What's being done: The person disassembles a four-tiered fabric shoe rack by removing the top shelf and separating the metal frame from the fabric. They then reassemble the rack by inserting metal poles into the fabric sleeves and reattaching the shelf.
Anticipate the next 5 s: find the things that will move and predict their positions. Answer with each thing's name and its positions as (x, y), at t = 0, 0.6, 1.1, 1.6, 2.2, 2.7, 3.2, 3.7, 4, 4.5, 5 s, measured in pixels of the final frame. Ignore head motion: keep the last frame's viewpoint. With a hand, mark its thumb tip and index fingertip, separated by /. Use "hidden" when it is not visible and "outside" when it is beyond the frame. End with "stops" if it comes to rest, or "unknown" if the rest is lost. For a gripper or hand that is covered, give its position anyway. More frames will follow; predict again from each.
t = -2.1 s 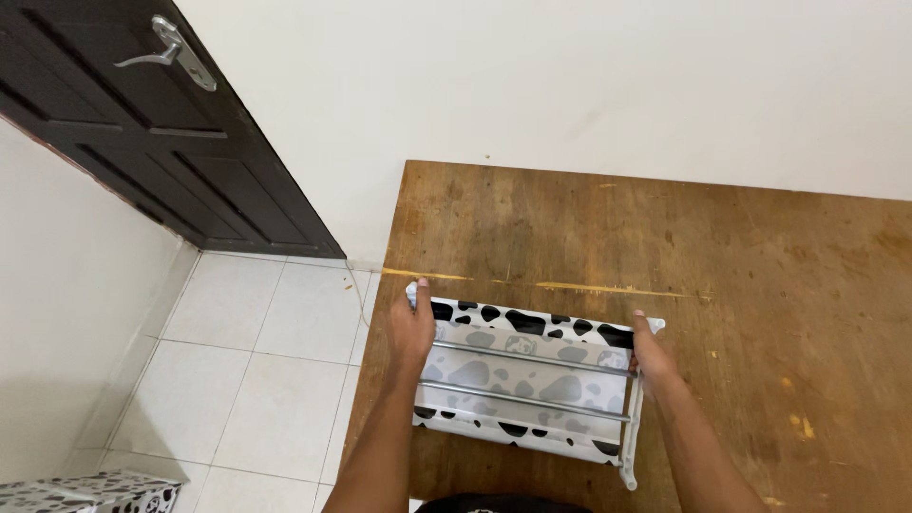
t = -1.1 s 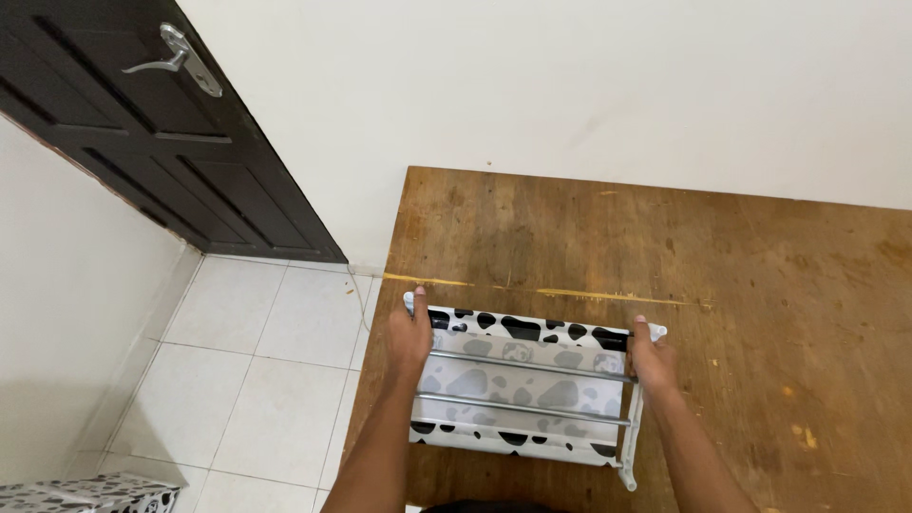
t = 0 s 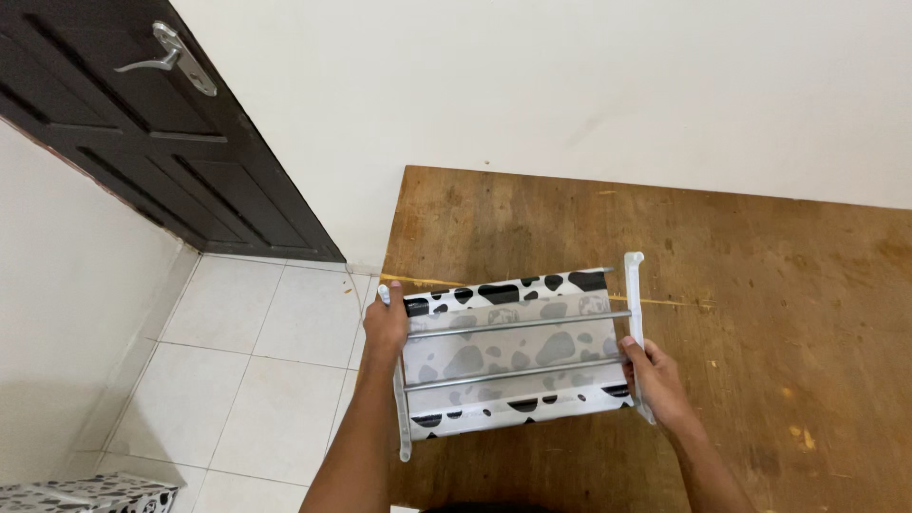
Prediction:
cow-print fabric shelf: (513, 353) (517, 333) (520, 329) (519, 336) (537, 342) (545, 365) (542, 386) (546, 387) (542, 384) (533, 382) (540, 379)
white plastic side bracket: (396, 373) (405, 327) (406, 319) (408, 326) (361, 336) (380, 345) (370, 366) (381, 370) (382, 368) (353, 356) (210, 351)
white plastic side bracket: (637, 338) (639, 333) (637, 332) (638, 335) (720, 341) (677, 366) (657, 391) (653, 393) (644, 399) stops
metal rod: (506, 284) (513, 269) (520, 264) (518, 272) (473, 299) (491, 307) (483, 323) (489, 323) (491, 320) (466, 316) (336, 289)
metal rod: (519, 325) (520, 304) (519, 301) (523, 305) (602, 287) (565, 326) (551, 357) stops
metal rod: (514, 373) (521, 351) (521, 346) (522, 352) (582, 328) (555, 366) (541, 396) (542, 399) (539, 392) stops
metal rod: hidden hidden hidden hidden (572, 376) (555, 411) (543, 445) (540, 444) (533, 433) stops
left hand: (397, 281)/(395, 299) (407, 321)/(413, 333) (406, 317)/(411, 339) (408, 321)/(409, 337) (362, 328)/(364, 351) (379, 341)/(379, 356) (373, 361)/(370, 368) (383, 372)/(381, 381) (386, 370)/(386, 378) (353, 359)/(353, 363) (216, 354)/(215, 362)
right hand: (630, 340)/(617, 353) (633, 335)/(624, 356) (631, 336)/(622, 357) (633, 339)/(626, 362) (703, 339)/(694, 359) (670, 366)/(665, 390) (649, 388)/(645, 408) (641, 395)/(669, 395) (596, 346)/(601, 331) (528, 334)/(526, 323) (534, 333)/(533, 322)

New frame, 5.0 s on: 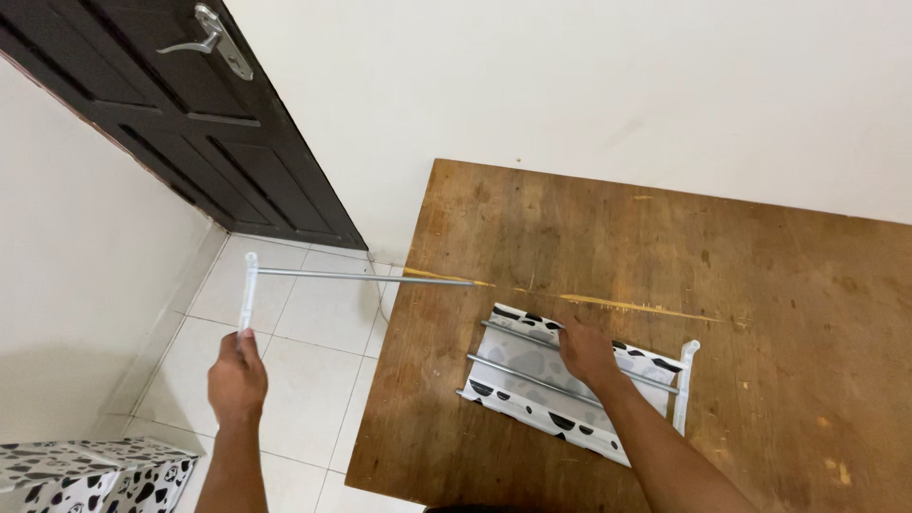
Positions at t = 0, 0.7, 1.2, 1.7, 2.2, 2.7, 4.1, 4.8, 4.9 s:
white plastic side bracket: (244, 331) (362, 330) (445, 366) (458, 361) (414, 351) (453, 346) (442, 380) stops
metal rod: (366, 276) (483, 269) (595, 368) (619, 424) (617, 428) (522, 422) (675, 435) (715, 435) (713, 441)
left hand: (250, 334)/(247, 341) (363, 330)/(367, 333) (445, 368)/(443, 364) (473, 338)/(469, 353) (423, 330)/(420, 346) (442, 324)/(448, 330) (446, 377)/(433, 364) stops
right hand: (562, 334)/(562, 323) (551, 333)/(559, 308) (532, 334)/(538, 320) (519, 363)/(526, 368) (540, 365)/(543, 376) (481, 413)/(498, 411) (651, 373)/(649, 382) (698, 392)/(707, 389) (696, 393)/(703, 393)

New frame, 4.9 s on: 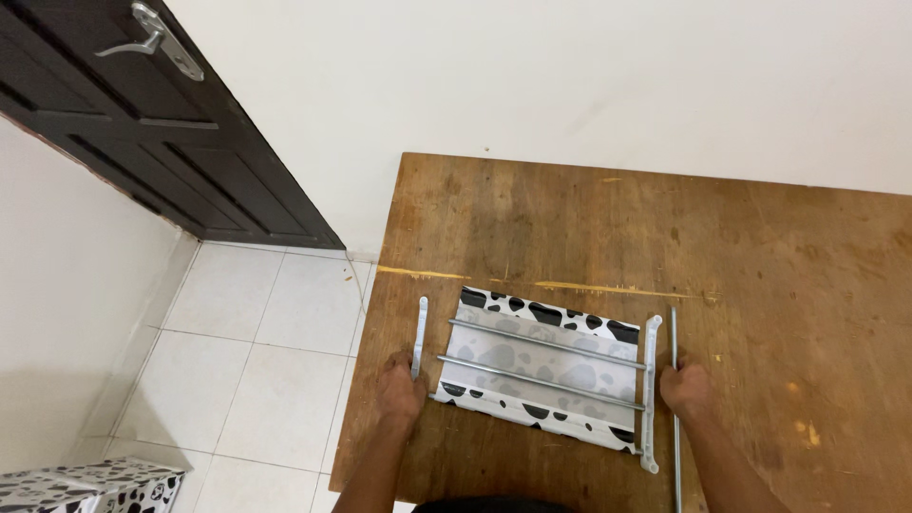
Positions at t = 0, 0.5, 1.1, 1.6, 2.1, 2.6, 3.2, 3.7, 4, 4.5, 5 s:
cow-print fabric shelf: (540, 366) (540, 366) (540, 366) (540, 366) (539, 357) (500, 344) (448, 314) (406, 300) (334, 261) (427, 146) (465, 206)
white plastic side bracket: (648, 393) (648, 393) (648, 393) (653, 382) (664, 377) (661, 387) (649, 386) (649, 385) (653, 395) (658, 394) (677, 397)
metal rod: (675, 413) (674, 406) (683, 372) stops
metal rod: (546, 343) (546, 343) (546, 343) (546, 343) (559, 318) (559, 319) (553, 308) (551, 314) (555, 324) (555, 330) (569, 327)
metal rod: (540, 382) (540, 382) (540, 382) (540, 382) (539, 360) (540, 356) (536, 345) (532, 351) (536, 362) (540, 367) (554, 366)
metal rod: (536, 425) (536, 425) (536, 425) (536, 425) (539, 403) (544, 406) (531, 391) (531, 397) (531, 407) (535, 412) (549, 411)
left hand: (422, 374)/(409, 359) (422, 372)/(410, 357) (425, 373)/(405, 349) (422, 374)/(404, 350) (424, 355)/(409, 352) (411, 328)/(410, 330) (415, 330)/(418, 335) (425, 326)/(426, 326) (358, 265)/(354, 256) (448, 137)/(445, 130) (461, 226)/(461, 222)
right hand: (668, 366)/(675, 365) (667, 369)/(676, 360) (605, 375)/(619, 356) (645, 370)/(662, 363) (661, 353)/(668, 348) (655, 359)/(667, 354) (646, 356)/(657, 354) (645, 361)/(655, 359) (648, 365)/(658, 362) (652, 367)/(662, 362) (670, 368)/(680, 364)

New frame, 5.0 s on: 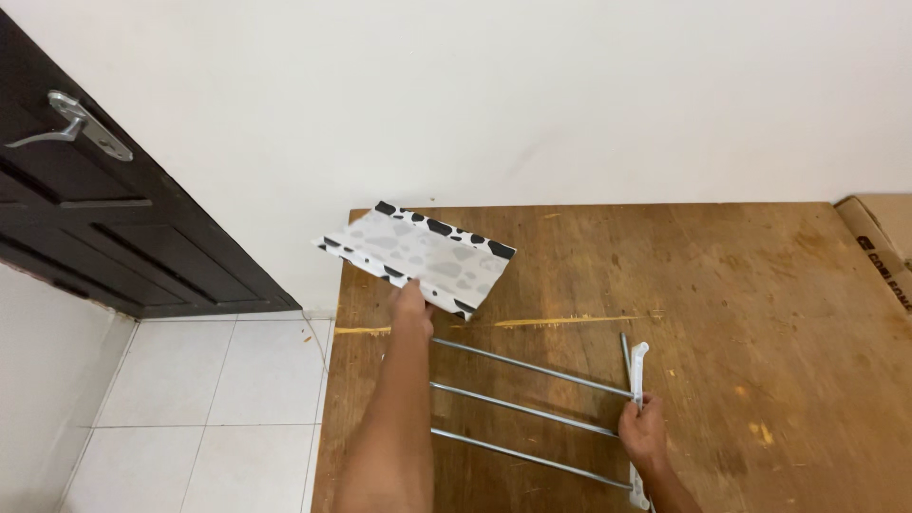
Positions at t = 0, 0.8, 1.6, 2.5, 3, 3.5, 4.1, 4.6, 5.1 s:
cow-print fabric shelf: (419, 258) (429, 279) (429, 279) (429, 279) (429, 279) (429, 279) (429, 279) (429, 279) (457, 284)
white plastic side bracket: (637, 425) (618, 414) (553, 401) (550, 400) (549, 394) (569, 387) (535, 397) (452, 377) (443, 385)
metal rod: (530, 366) (510, 370) (432, 425) (432, 449) (429, 448) (429, 430) (421, 478) (413, 449) (419, 436)
metal rod: (520, 408) (506, 416) (456, 475) (452, 492) (448, 489) (448, 441) (429, 481) (421, 446) (428, 432)
metal rod: (522, 455) (510, 464) (500, 511) (520, 506) (511, 506) (476, 486) (476, 509) (464, 464) (472, 445)
left hand: (417, 277)/(417, 273) (419, 364)/(397, 342) (488, 404)/(478, 418) (486, 408)/(474, 442) (484, 407)/(470, 440) (485, 414)/(464, 423) (482, 453)/(462, 450) (418, 450)/(412, 459) (413, 451)/(407, 457)
right hand: (632, 395)/(641, 389) (608, 389)/(616, 380) (546, 385)/(546, 375) (540, 387)/(539, 373) (538, 379)/(538, 365) (561, 366)/(564, 356) (526, 381)/(519, 391) (498, 367)/(495, 351) (475, 393)/(483, 353)

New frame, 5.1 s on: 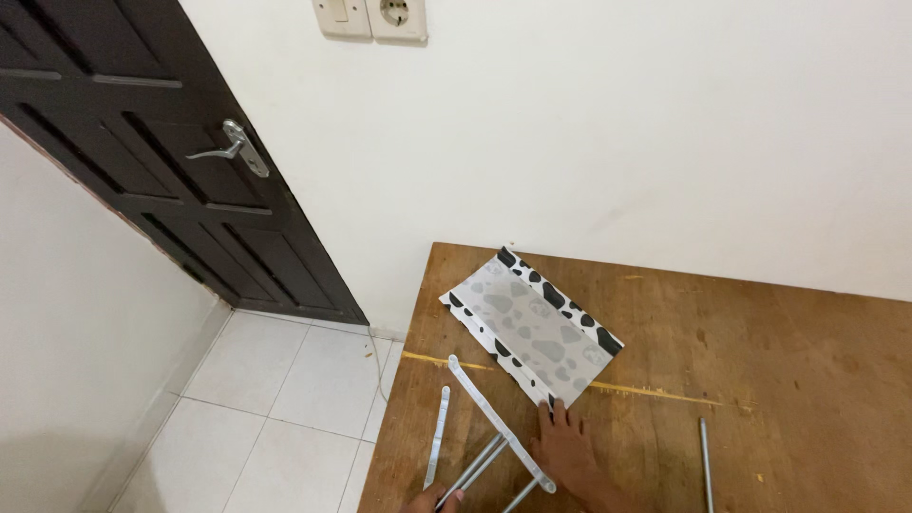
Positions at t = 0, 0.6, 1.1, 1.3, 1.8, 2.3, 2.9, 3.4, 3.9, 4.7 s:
cow-print fabric shelf: (532, 328) (581, 352) (542, 320) (542, 321) (561, 327) stops
white plastic side bracket: (500, 426) (507, 426) (503, 429) (506, 429) (557, 439) (599, 453) (622, 462) (596, 451) (593, 450) (650, 444)
metal rod: (467, 473) (473, 470) (470, 470) (472, 471) (472, 489) outside outside outside outside (522, 501)
metal rod: (477, 472) (483, 473) (480, 474) (483, 472) (479, 491) outside (496, 512) outside outside (527, 505)
metal rod: (522, 496) (532, 496) (531, 494) (531, 495) outside outside outside outside outside (462, 505)
left hand: (461, 488)/(454, 493) (466, 484)/(463, 487) (463, 483)/(458, 486) (463, 488)/(460, 488) (498, 481)/(484, 491) (548, 494)/outside (569, 497)/(550, 500) outside outside (582, 482)/(557, 487)
right hand: (534, 442)/(546, 401) (563, 442)/(574, 409) (529, 405)/(531, 376) (527, 404)/(529, 375) (557, 448)/(552, 456) (598, 463)/(588, 469) (625, 469)/(614, 478) (606, 458)/(585, 466) (604, 464)/(576, 461) (652, 448)/(634, 449)

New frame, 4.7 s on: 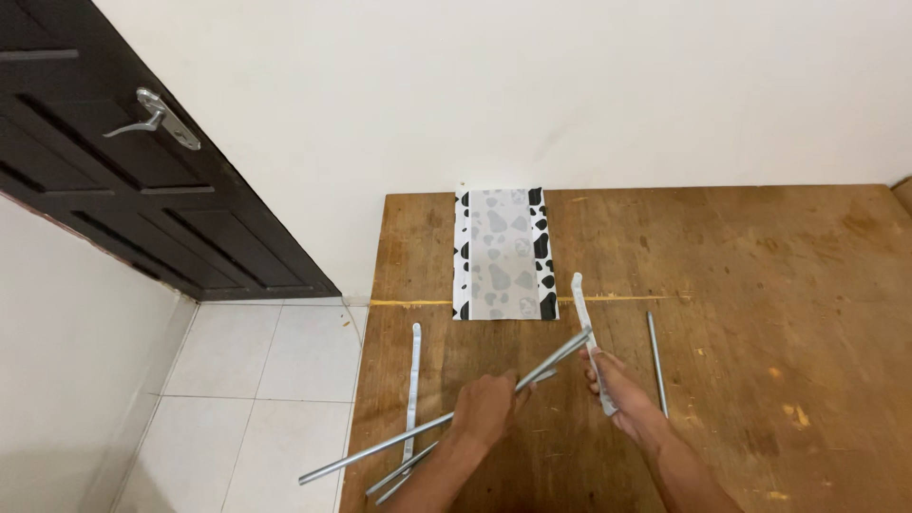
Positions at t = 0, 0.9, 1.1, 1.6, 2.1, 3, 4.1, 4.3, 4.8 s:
white plastic side bracket: (593, 349) (528, 420) (528, 416) (526, 417) (521, 420) (448, 406) stops
metal rod: (482, 413) (514, 367) (502, 352) (575, 366) (632, 392) (623, 386) (611, 384) (614, 386) (635, 390)
metal rod: (486, 416) (523, 370) (507, 355) (579, 367) (637, 389) (638, 383) (623, 392) (625, 393) (643, 395)
metal rod: (428, 426) (497, 416) (494, 394) (580, 384) (634, 407) (640, 402) (636, 398) (634, 395) (649, 396)
left hand: (532, 386)/(512, 396) (534, 329)/(534, 346) (509, 308)/(519, 323) (543, 384)/(526, 367) (539, 435)/(524, 408) (448, 425)/(449, 397) stops
right hand: (594, 351)/(579, 356) (533, 406)/(532, 413) (527, 389)/(500, 407) (576, 378)/(572, 384) (635, 411)/(647, 399) (641, 407)/(647, 411) (626, 426)/(649, 416) (619, 428)/(642, 412) (647, 440)/(668, 435)

